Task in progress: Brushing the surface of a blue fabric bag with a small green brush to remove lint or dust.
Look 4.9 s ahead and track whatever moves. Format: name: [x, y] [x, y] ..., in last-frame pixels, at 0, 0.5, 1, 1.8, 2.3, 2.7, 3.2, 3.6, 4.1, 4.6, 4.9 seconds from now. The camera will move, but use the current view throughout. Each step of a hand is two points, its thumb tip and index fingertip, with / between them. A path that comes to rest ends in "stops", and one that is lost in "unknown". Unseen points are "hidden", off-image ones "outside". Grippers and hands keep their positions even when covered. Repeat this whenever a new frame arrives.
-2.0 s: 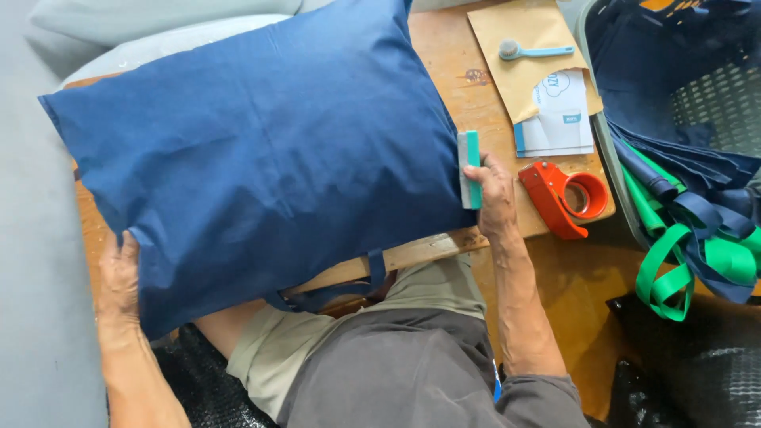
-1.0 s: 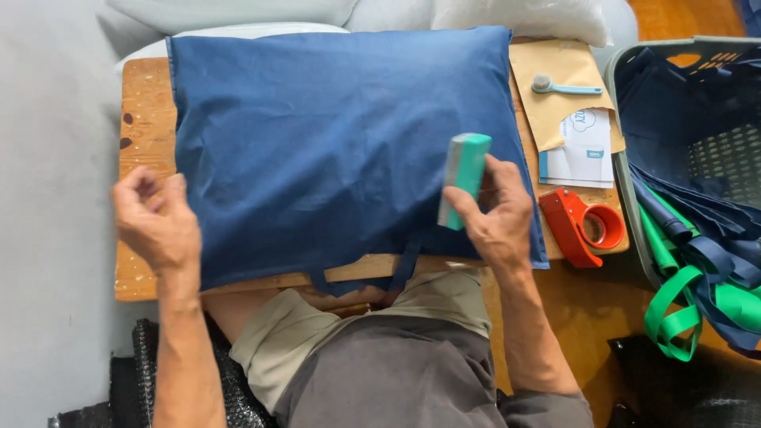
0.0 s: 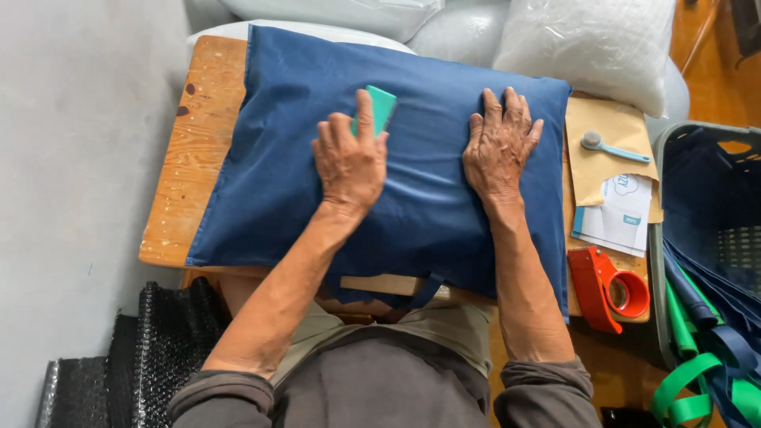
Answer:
blue fabric bag: [392, 169] [386, 169] [378, 164] [383, 165] [383, 165] [395, 167] [389, 166] [388, 164] [396, 165] [389, 163] [388, 164]
small green brush: [372, 115] [251, 135] [469, 168] [207, 152] [434, 192] [243, 173] [351, 185] [391, 207] [239, 186] [385, 230] [407, 232]
left hand: [387, 136]/[360, 92] [253, 136]/[255, 147] [453, 180]/[479, 151] [217, 161]/[180, 140] [438, 207]/[439, 178] [255, 180]/[225, 159] [368, 208]/[328, 177] [401, 225]/[387, 196] [246, 197]/[224, 177] [399, 254]/[371, 227] [408, 242]/[390, 222]

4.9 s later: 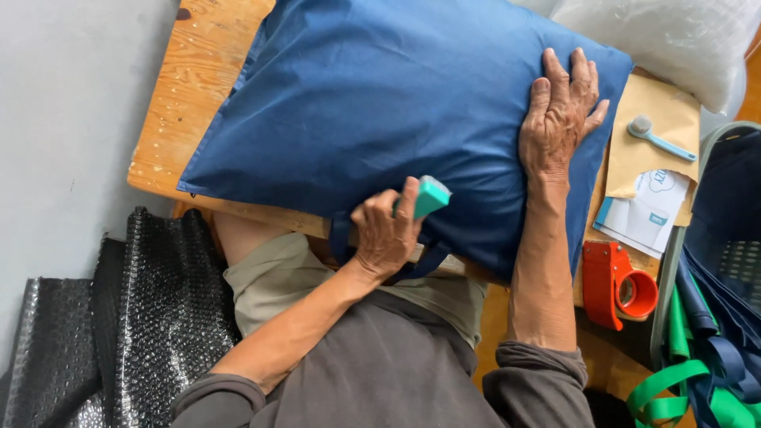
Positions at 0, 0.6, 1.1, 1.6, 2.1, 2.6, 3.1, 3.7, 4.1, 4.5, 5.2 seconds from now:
small green brush: [426, 200] [245, 150] [280, 117] [213, 121] [545, 91] outside outside outside outside [543, 13] outside
left hand: [424, 209]/[410, 186] [265, 158]/[209, 141] [299, 138]/[245, 91] [214, 128]/[183, 106] [544, 108]/[564, 69] outside outside outside outside [535, 33]/[531, 16] [540, 9]/[535, 16]
right hand: [542, 81]/[546, 53] [541, 82]/[545, 54] [541, 80]/[548, 53] [538, 84]/[544, 56] [544, 91]/[556, 56] [537, 88]/[546, 55] [538, 90]/[547, 58] [537, 91]/[547, 58] stops

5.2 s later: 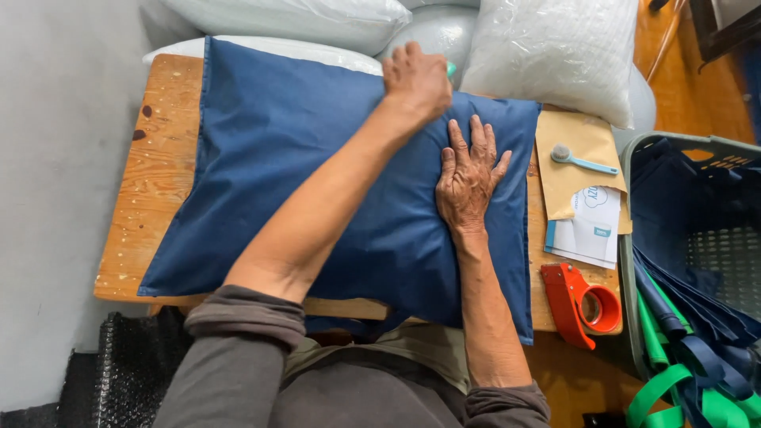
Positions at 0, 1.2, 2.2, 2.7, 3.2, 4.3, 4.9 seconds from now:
small green brush: [448, 70] [377, 80] [269, 50] outside hidden [209, 76] [214, 113]
left hand: [435, 80]/[435, 85] [382, 99]/[380, 67] [261, 59]/[266, 60] [238, 16]/outside [402, 72]/[398, 56] [208, 90]/[202, 83] [218, 118]/[210, 123]

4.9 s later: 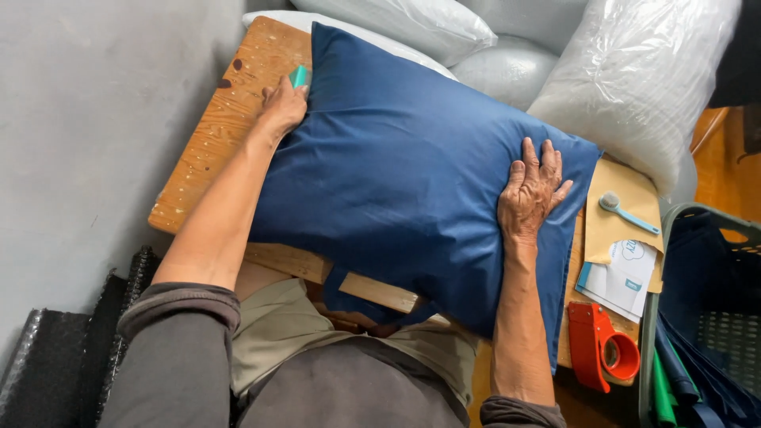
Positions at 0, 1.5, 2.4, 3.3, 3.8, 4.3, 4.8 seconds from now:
small green brush: [298, 80] [247, 138] [225, 198] [520, 144] [510, 146] stops
left hand: [302, 85]/[290, 88] [245, 145]/[233, 118] [232, 210]/[211, 184] [358, 61]/[360, 46] [330, 60]/[345, 29] [334, 67]/[346, 29] [268, 49]/[275, 23]
right hand: [519, 164]/[526, 140] [522, 167]/[531, 143] [522, 167]/[532, 143] [496, 153]/[523, 152] [487, 158]/[514, 149] stops

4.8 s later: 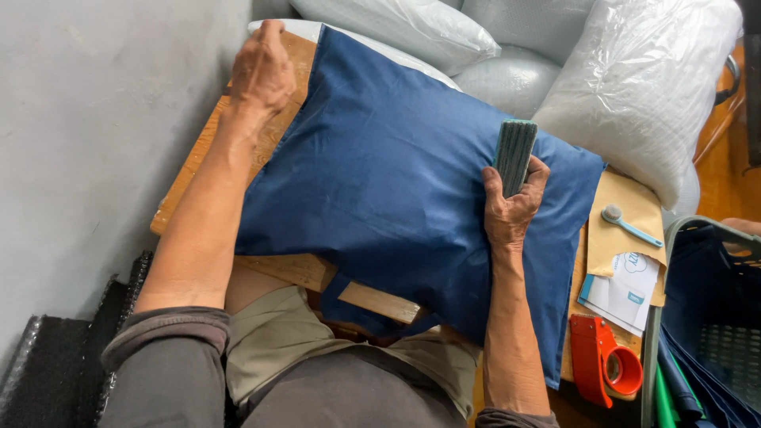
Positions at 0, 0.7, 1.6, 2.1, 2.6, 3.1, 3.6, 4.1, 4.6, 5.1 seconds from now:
small green brush: [514, 157] [514, 162] [340, 279] [435, 247] [373, 237] [340, 300] [355, 302] [364, 310] [371, 286] [408, 296]
left hand: [272, 57]/[279, 32] [223, 253]/[233, 261] [316, 259]/[340, 261] [352, 223]/[357, 234] [352, 250]/[351, 243] [309, 249]/[346, 249] [316, 255]/[358, 239] [332, 246]/[351, 218] [356, 229]/[367, 222] [369, 237]/[375, 220]
right hand: [491, 169]/[518, 160] [489, 173]/[525, 170] [340, 298]/[336, 272] [423, 262]/[452, 237] [366, 252]/[387, 221] [335, 320]/[339, 287] [347, 318]/[356, 284] [358, 328]/[367, 295] [360, 300]/[374, 271] [382, 313]/[428, 269]

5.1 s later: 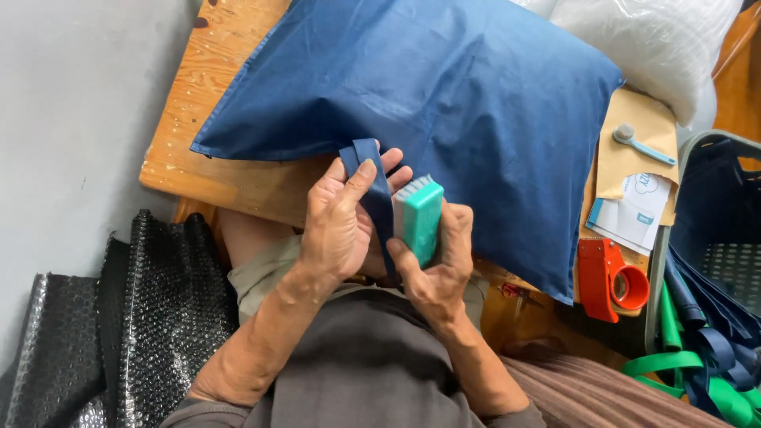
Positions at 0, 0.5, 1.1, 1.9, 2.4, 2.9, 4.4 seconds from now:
small green brush: [419, 221] [398, 237] [394, 234] [421, 245] [448, 267] [399, 258] [392, 268]
left hand: [373, 161]/[377, 145] [371, 177]/[381, 148] [362, 196]/[389, 167] [326, 277]/[310, 257] [356, 253]/[344, 262] [340, 218]/[336, 229] [330, 274]/[359, 262]
right hand: [393, 241]/[437, 192] [384, 253]/[412, 205] [386, 247]/[409, 215] [412, 265]/[439, 212] [420, 297]/[484, 255] [388, 271]/[405, 250] [382, 283]/[398, 255]

